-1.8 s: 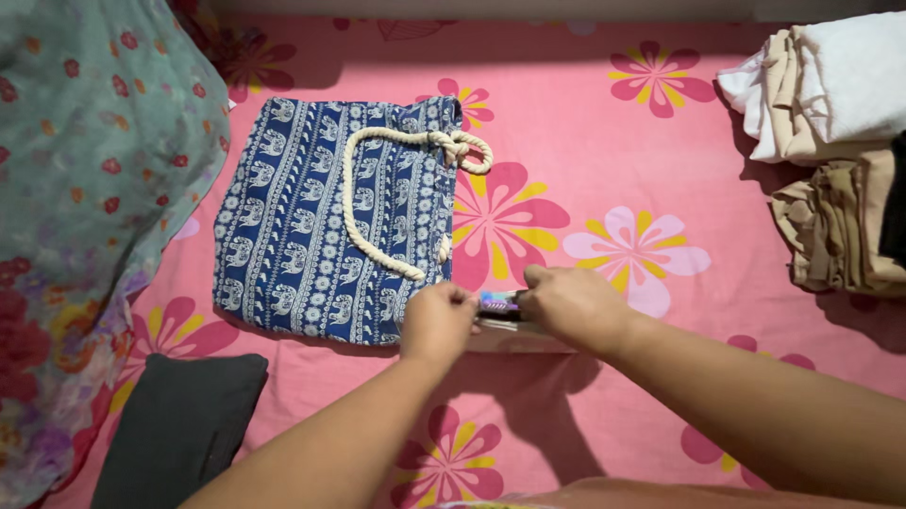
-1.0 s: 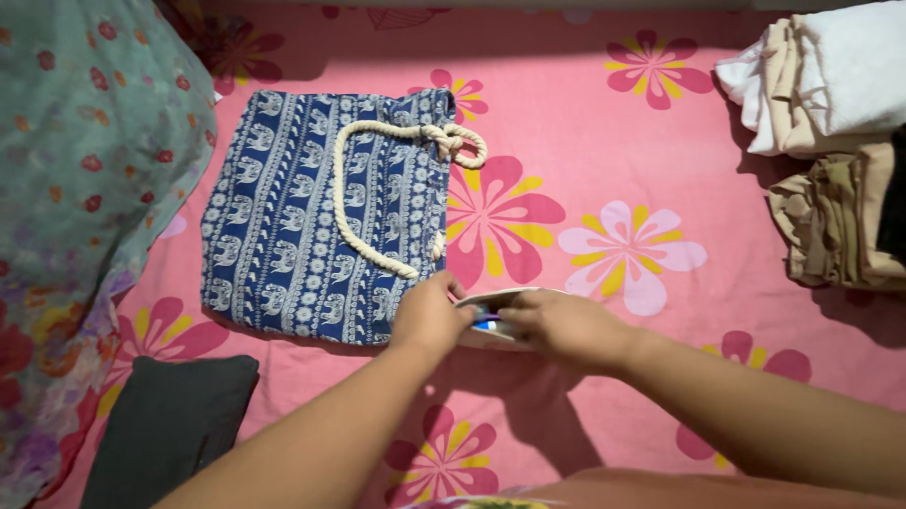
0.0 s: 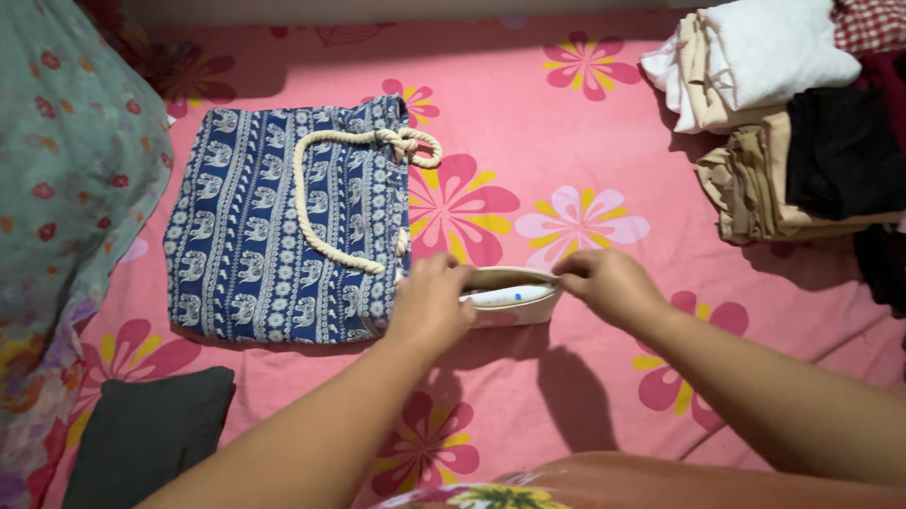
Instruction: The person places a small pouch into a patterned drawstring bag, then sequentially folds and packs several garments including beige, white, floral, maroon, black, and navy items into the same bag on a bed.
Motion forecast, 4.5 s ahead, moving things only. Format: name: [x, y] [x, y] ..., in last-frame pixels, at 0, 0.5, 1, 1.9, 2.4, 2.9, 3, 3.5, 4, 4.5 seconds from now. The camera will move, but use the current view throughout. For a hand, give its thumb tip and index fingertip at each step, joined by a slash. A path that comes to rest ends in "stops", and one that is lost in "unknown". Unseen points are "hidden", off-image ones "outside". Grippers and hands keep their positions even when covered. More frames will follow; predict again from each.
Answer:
cream zip pouch with pink print: [498, 300] [480, 299] [492, 292] [507, 255] [509, 259] [519, 285] [524, 289] [557, 282] [561, 265] [562, 269]
left hand: [468, 305]/[472, 273] [528, 282]/[531, 270] [520, 232]/[521, 229] [533, 169]/[518, 173] [536, 142]/[530, 149] [551, 153]/[538, 157] [549, 150]/[536, 154] [547, 143]/[543, 152] [579, 137]/[558, 144] [560, 160]/[545, 174]
right hand: [565, 282]/[561, 274] [535, 275]/[540, 258] [524, 254]/[515, 223] [573, 199]/[555, 178] [580, 205]/[582, 139] [585, 214]/[583, 194] [589, 209]/[584, 183] [623, 176]/[618, 115] [643, 162]/[615, 157] [634, 175]/[610, 171]

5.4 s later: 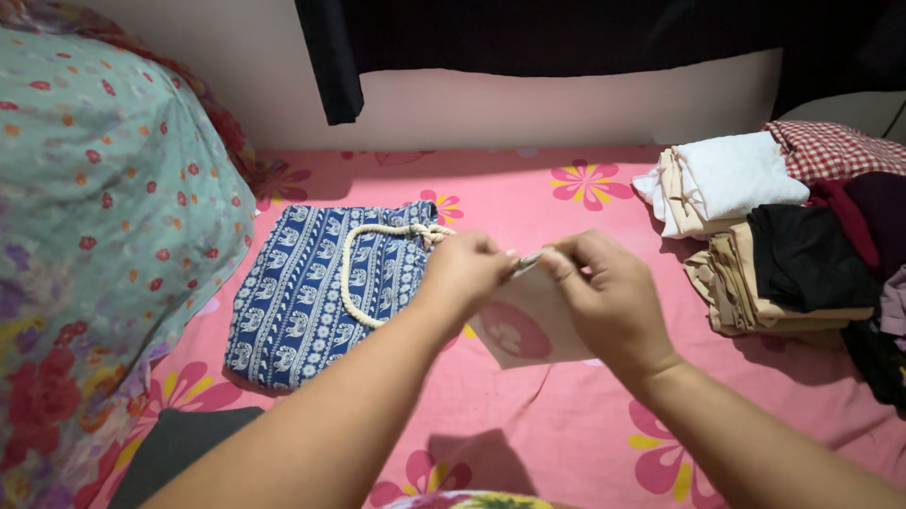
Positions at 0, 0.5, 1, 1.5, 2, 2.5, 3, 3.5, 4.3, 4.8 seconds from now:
cream zip pouch with pink print: [531, 314] [522, 294] [510, 302] [471, 325] [364, 358] [273, 416] [245, 466] [248, 484] [249, 475] [238, 461]
left hand: [513, 259]/[502, 271] [468, 252]/[459, 258] [412, 267]/[407, 284] [376, 315]/[391, 336] [287, 401]/[309, 401] [201, 491]/[224, 477] [168, 495]/[212, 497] outside [202, 488]/[181, 473] [349, 415]/[345, 400]
right hand: [548, 253]/[550, 251] [558, 240]/[557, 242] [564, 236]/[555, 243] [523, 244]/[514, 253] [417, 288]/[402, 285] [308, 365]/[303, 347] [266, 406]/[268, 379] [237, 447]/[240, 405] [376, 380]/[380, 359] [475, 371]/[466, 349]

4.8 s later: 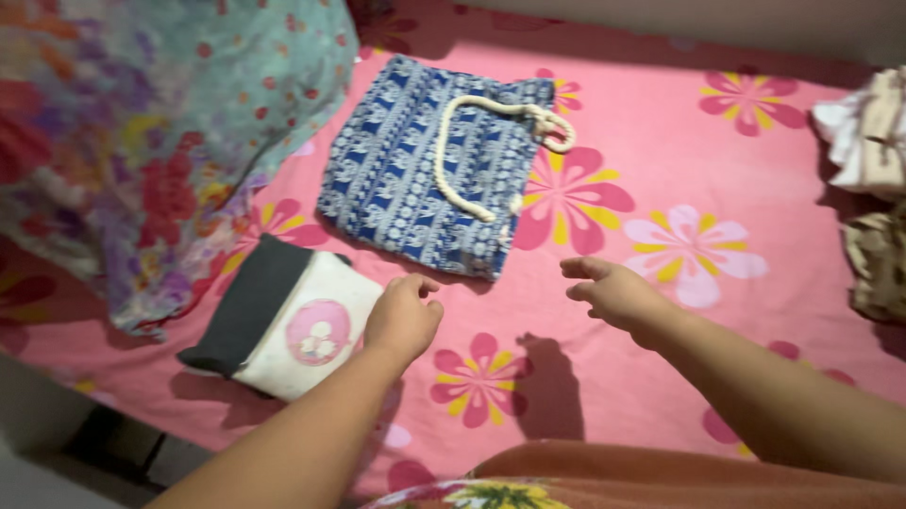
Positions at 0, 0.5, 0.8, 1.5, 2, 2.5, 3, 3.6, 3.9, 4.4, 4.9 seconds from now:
left hand: [433, 305]/[430, 289] [512, 292]/[508, 264] [528, 272]/[520, 242] [534, 264]/[511, 235] [564, 264]/[552, 236] [744, 264]/[736, 240] [775, 269]/[761, 245] [783, 278]/[758, 254] [782, 285]/[761, 260] [784, 282]/[764, 252] [801, 281]/[780, 254]
right hand: [572, 294]/[563, 269] [664, 296]/[652, 273] [711, 290]/[700, 266] [740, 287]/[728, 266] [772, 281]/[767, 261] outside outside outside outside outside outside

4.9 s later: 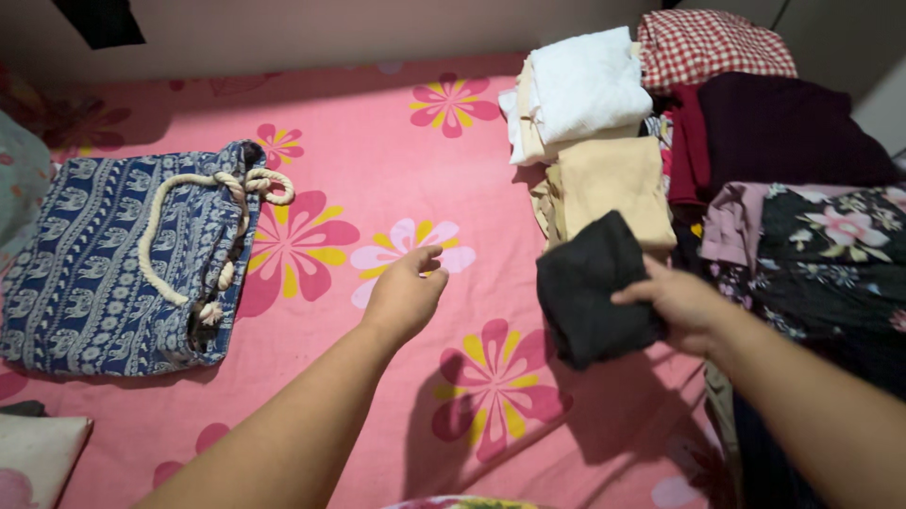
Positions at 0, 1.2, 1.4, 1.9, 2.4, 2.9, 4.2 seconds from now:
folded black garment: [599, 291] [634, 375] stops
folded light beige garment: [612, 191] [612, 191] [612, 191] [571, 132] [572, 121] [578, 147] [476, 223]
left hand: [442, 271]/[435, 250] [432, 281]/[428, 257] [430, 281]/[423, 258] [441, 270]/[435, 248] [455, 266]/[448, 245] [457, 265]/[451, 246] [461, 245]/[472, 249]
right hand: [615, 297]/[602, 259] [647, 246]/[659, 239] [647, 224]/[650, 228] [629, 198]/[626, 205] [620, 205]/[635, 193] [623, 215]/[649, 197] [617, 222]/[634, 191]

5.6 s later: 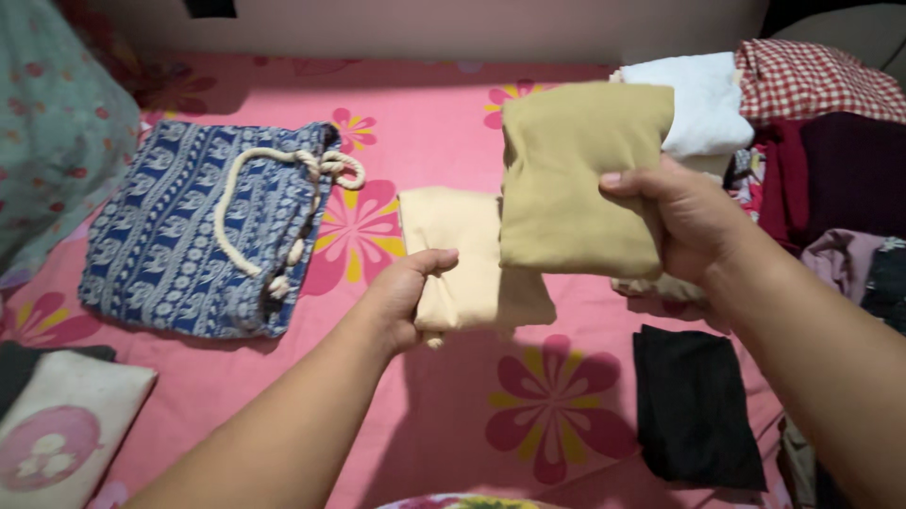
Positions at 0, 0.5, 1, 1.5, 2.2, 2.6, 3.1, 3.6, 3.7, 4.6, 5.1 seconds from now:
blue elephant-print bag with rope handles: [205, 229] [205, 229] [205, 229] [205, 229] [205, 229] [209, 232] [197, 241] [194, 292] [207, 295] [241, 317] [239, 322]
folded light beige garment: [467, 262] [336, 339] [238, 334] [280, 328] [323, 322] [331, 329] [323, 337] [352, 334] [352, 335] [349, 349] hidden
folded olive-khaki garment: [585, 180] [336, 234] [240, 227] [280, 239] [366, 254] [374, 259] [360, 262] [360, 267] [365, 251] [353, 274] [315, 320]
left hand: [450, 252]/[471, 260] [298, 232]/[347, 253] [211, 233]/[250, 251] [229, 231]/[274, 234] [305, 269]/[310, 263] [263, 273]/[282, 244] [202, 229]/[209, 170] [149, 302]/[195, 224] [143, 315]/[197, 242] [218, 285]/[256, 255] [197, 254]/[220, 201]
right hand: [610, 181]/[587, 150] [347, 204]/[345, 211] [231, 201]/[247, 205] [283, 224]/[298, 235] [373, 239]/[378, 252] [380, 242]/[384, 256] [364, 243]/[369, 261] [367, 243]/[370, 260] [373, 228]/[372, 246] [368, 253]/[369, 269] [308, 298]/[312, 306]

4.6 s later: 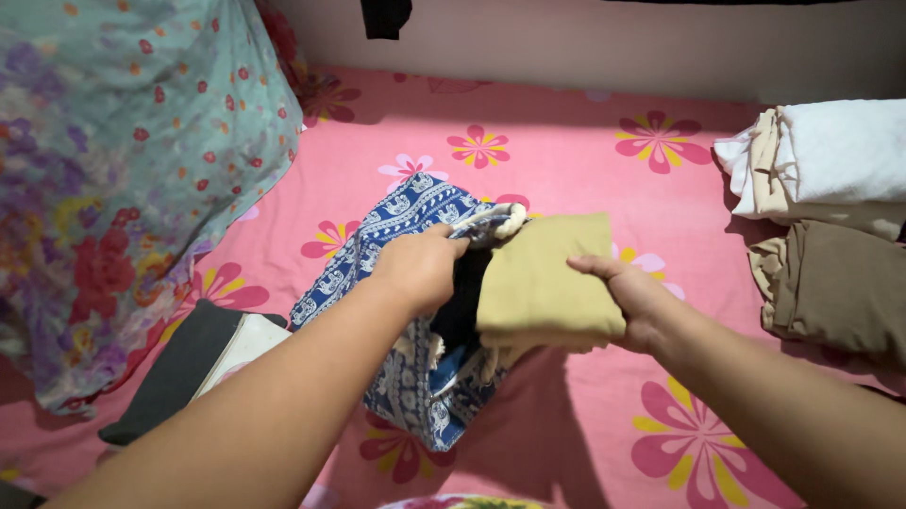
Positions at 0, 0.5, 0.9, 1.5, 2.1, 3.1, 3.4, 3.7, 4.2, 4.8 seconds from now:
blue elephant-print bag with rope handles: [411, 304] [416, 309] [462, 340] [453, 348] [439, 362] [470, 301] [465, 307] [445, 318] [448, 322] [429, 291]
folded light beige garment: [538, 346] hidden hidden hidden hidden [636, 190] [599, 196] hidden hidden hidden
folded olive-khaki garment: [548, 277] [521, 315] [585, 277] [541, 272] [535, 312] [570, 228] [539, 243] [520, 281] [499, 305] [471, 265]
left hand: [441, 272]/[466, 249] [447, 242]/[464, 197] [467, 239]/[499, 193] [375, 300]/[402, 246] [378, 334]/[355, 282] [432, 297]/[445, 271] [430, 306]/[423, 261] [396, 288]/[399, 281] [405, 264]/[422, 212] [333, 251]/[342, 199]
right hand: [574, 259]/[557, 274] [525, 294]/[512, 302] [581, 242]/[567, 243] [540, 245]/[540, 239] [538, 295]/[541, 268] [594, 222]/[621, 190] [557, 240]/[596, 213] [530, 277]/[541, 242] [496, 293]/[486, 252] [473, 256]/[482, 232]

